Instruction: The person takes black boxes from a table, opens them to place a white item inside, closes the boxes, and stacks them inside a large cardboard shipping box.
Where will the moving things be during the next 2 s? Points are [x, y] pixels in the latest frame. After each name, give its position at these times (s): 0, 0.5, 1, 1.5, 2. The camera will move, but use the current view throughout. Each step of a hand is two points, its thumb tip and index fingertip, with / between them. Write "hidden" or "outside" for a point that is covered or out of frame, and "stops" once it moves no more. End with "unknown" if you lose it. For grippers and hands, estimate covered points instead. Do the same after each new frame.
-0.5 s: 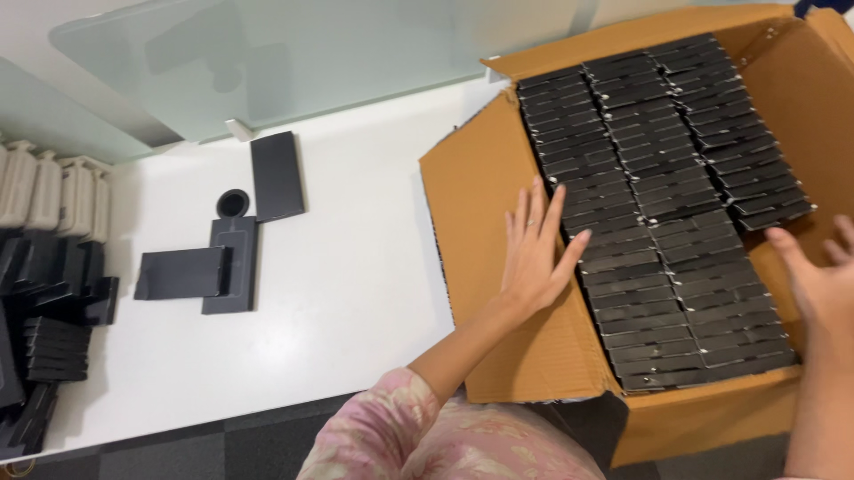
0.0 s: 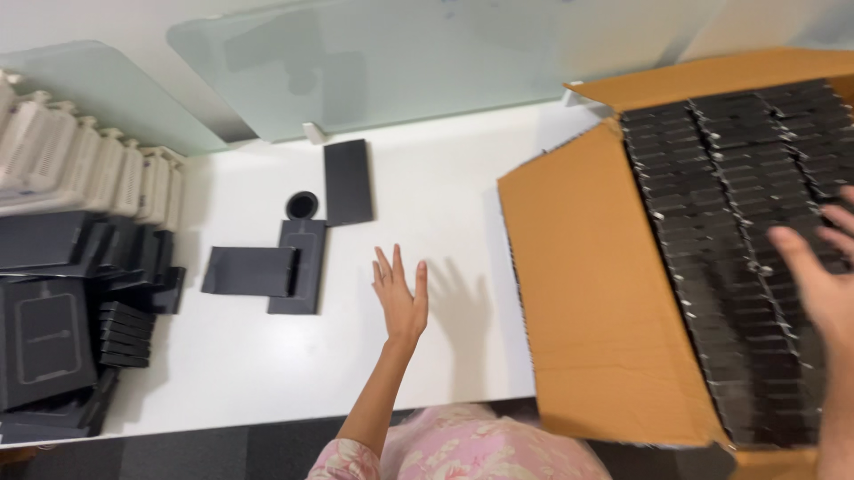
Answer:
flat black box: [347, 181] [347, 181] [347, 181] [368, 185] [366, 226]
left hand: [424, 266]/[397, 247] [340, 226]/[332, 217] [338, 191]/[329, 179] [358, 217]/[341, 184] [365, 227]/[340, 201]
right hand: [768, 238]/[820, 213] [407, 229]/[416, 192] [368, 198]/[389, 182] [389, 168]/[405, 174] [401, 199]/[398, 194]

